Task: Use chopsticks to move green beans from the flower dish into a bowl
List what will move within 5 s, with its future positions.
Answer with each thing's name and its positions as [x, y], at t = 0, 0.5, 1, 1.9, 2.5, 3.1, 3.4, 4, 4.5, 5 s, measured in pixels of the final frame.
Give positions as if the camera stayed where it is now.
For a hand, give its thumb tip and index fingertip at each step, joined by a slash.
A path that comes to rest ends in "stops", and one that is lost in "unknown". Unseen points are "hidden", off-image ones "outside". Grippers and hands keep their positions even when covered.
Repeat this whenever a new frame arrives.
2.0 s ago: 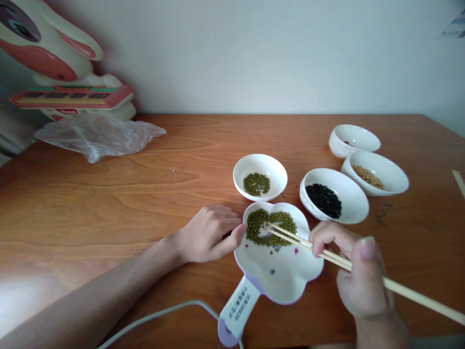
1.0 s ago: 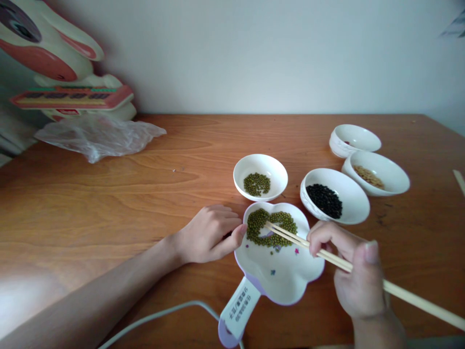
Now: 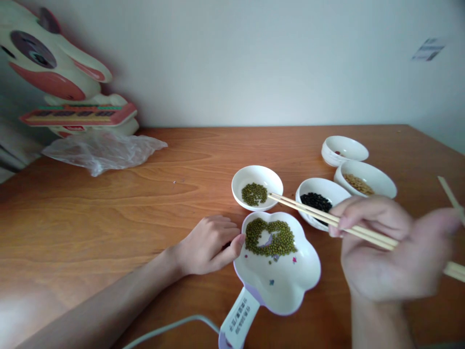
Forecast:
pair of wooden chopsticks: [355, 230] [364, 177] [390, 229] [354, 213] [292, 236] [349, 226] [325, 228] [327, 232] [345, 226] [331, 224]
right hand: [455, 210]/[348, 234] [305, 160]/[315, 191] [339, 224]/[333, 225] [321, 199]/[323, 219] [251, 235]/[262, 253] [323, 214]/[323, 235] [295, 219]/[304, 238] [311, 210]/[320, 241] [329, 199]/[340, 237] [316, 201]/[329, 235]

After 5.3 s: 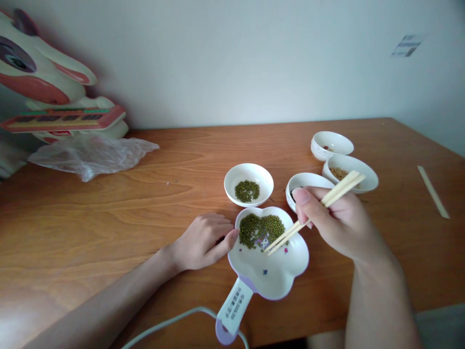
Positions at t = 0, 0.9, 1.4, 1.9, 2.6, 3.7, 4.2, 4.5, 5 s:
pair of wooden chopsticks: [312, 214] [290, 222] [292, 219] [293, 237] [315, 227] [308, 224] [308, 228] stops
right hand: [297, 194]/[311, 224] [262, 213]/[280, 238] [262, 211]/[278, 235] [245, 236]/[285, 251] [291, 200]/[279, 240] [280, 198]/[276, 236] [282, 202]/[275, 239] [284, 198]/[274, 237] [281, 201]/[274, 238]

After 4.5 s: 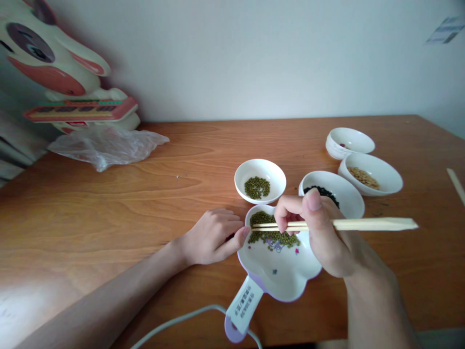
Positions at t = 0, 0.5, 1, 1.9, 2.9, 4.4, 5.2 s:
pair of wooden chopsticks: [331, 225] [328, 227] [343, 225] [343, 229] [326, 229] stops
right hand: [306, 196]/[289, 237] [303, 199]/[289, 238] [340, 190]/[301, 238] [344, 195]/[306, 244] [304, 201]/[292, 243] [306, 199]/[289, 241] [306, 197]/[290, 242]

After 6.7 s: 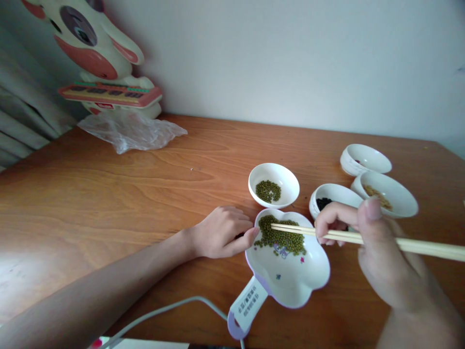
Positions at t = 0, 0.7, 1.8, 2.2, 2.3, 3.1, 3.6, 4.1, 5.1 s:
pair of wooden chopsticks: [359, 238] [353, 243] [353, 245] [361, 239] [367, 227] [336, 237] [358, 241] [364, 238] [358, 238]
right hand: [368, 205]/[322, 242] [337, 211]/[312, 247] [318, 211]/[310, 244] [414, 209]/[340, 241] outside/[352, 231] [308, 210]/[304, 250] [326, 210]/[320, 254] [363, 202]/[324, 240] [345, 206]/[316, 241]

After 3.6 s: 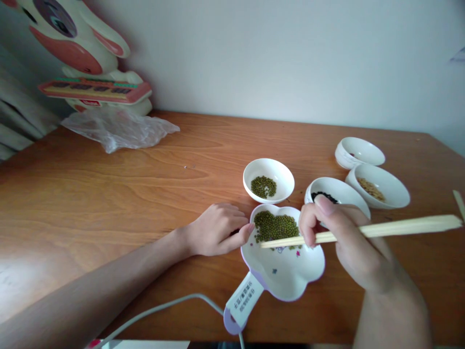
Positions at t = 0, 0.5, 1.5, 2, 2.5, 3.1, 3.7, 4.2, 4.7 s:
pair of wooden chopsticks: [350, 233] [356, 229] [350, 230] [348, 230] [346, 232] [346, 233] [345, 233] [350, 237] [367, 218]
right hand: [319, 203]/[313, 247] [355, 193]/[317, 233] [337, 198]/[309, 234] [333, 197]/[309, 234] [329, 198]/[308, 236] [324, 199]/[307, 237] [318, 200]/[305, 235] [333, 201]/[309, 239] [462, 185]/[344, 220]

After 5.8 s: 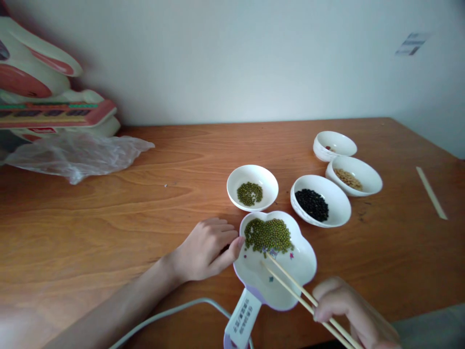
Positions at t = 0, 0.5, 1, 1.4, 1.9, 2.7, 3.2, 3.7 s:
pair of wooden chopsticks: [318, 310] [333, 310] [342, 319] [335, 320] [336, 322] [339, 324] [342, 327] [355, 331]
right hand: outside/[317, 326] [373, 309]/[319, 314] [393, 321]/[321, 317] [378, 321]/[313, 319] outside/[319, 322] [367, 312]/[313, 314] [388, 335]/[318, 317] outside/[332, 325]

